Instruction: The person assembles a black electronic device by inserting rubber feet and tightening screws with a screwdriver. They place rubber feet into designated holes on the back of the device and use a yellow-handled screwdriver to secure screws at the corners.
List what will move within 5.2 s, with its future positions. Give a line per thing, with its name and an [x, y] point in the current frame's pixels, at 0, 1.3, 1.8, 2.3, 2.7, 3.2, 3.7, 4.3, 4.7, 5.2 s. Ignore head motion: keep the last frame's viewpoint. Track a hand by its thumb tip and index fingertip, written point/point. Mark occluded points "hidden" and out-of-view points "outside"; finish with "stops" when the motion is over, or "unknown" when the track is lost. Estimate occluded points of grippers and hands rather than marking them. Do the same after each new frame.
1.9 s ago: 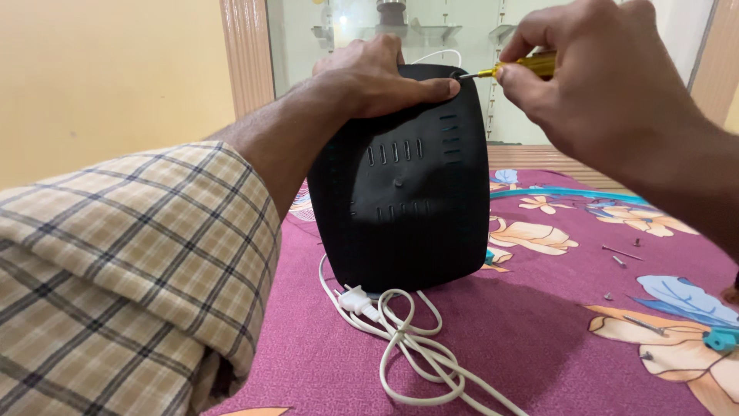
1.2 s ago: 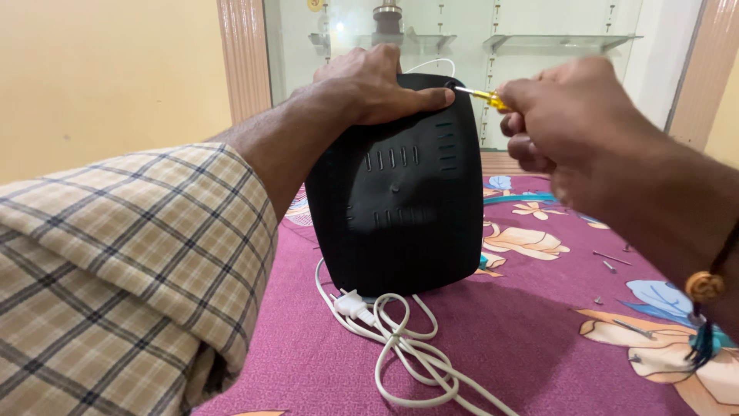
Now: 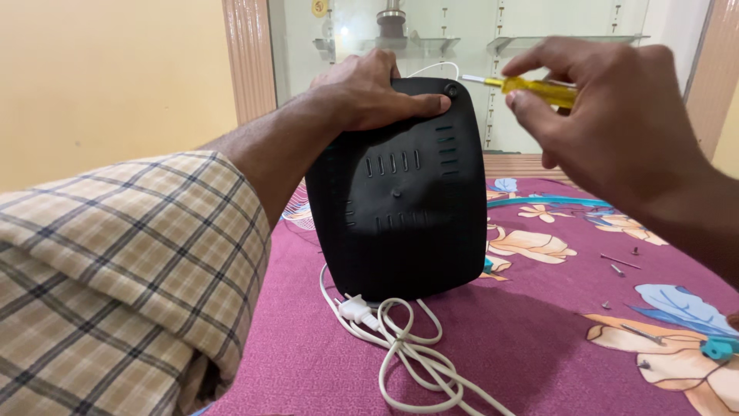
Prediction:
yellow-handled screwdriver: [529, 89] [516, 86] [498, 108] [510, 112] [541, 67] [521, 79] [526, 94] [521, 94] [520, 83] [490, 94]
right hand: [517, 93]/[511, 72] [496, 85]/[505, 90] [501, 92]/[505, 110] [512, 91]/[510, 109] [542, 52]/[539, 68] [508, 86]/[509, 58] [512, 96]/[522, 84] [503, 96]/[509, 84] [494, 80]/[506, 80] [500, 83]/[506, 107]

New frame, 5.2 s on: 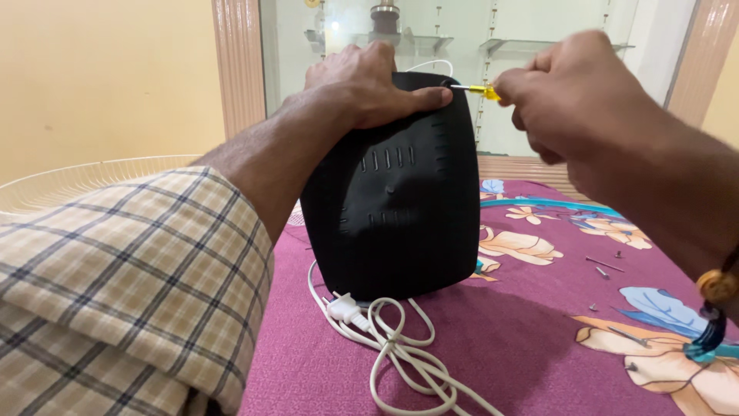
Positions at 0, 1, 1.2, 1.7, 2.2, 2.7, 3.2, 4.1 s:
yellow-handled screwdriver: [491, 92] [542, 44] [541, 68] [518, 92] [520, 99] [521, 80] stops
right hand: [502, 81]/[506, 106] [550, 50]/[548, 49] [536, 65]/[536, 61] [507, 94]/[507, 77] [507, 98]/[509, 83] [493, 82]/[503, 68] [497, 81]/[507, 72] [491, 84]/[504, 76]

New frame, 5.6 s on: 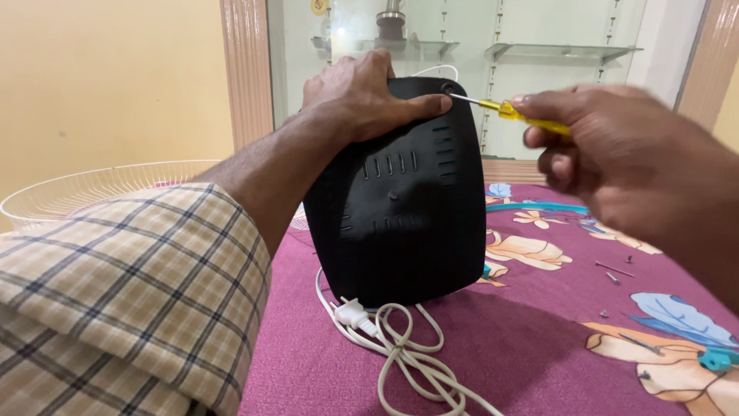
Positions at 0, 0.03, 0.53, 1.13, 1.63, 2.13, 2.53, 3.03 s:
yellow-handled screwdriver: [516, 113] [517, 109] [526, 102] [521, 106] [528, 66] [526, 68] [491, 111] [513, 105]
right hand: [532, 102]/[534, 119] [534, 98]/[535, 114] [511, 101]/[509, 81] [505, 107]/[505, 93] [507, 78]/[514, 62] [495, 71]/[509, 66] [507, 108]/[496, 132] [532, 98]/[522, 106]

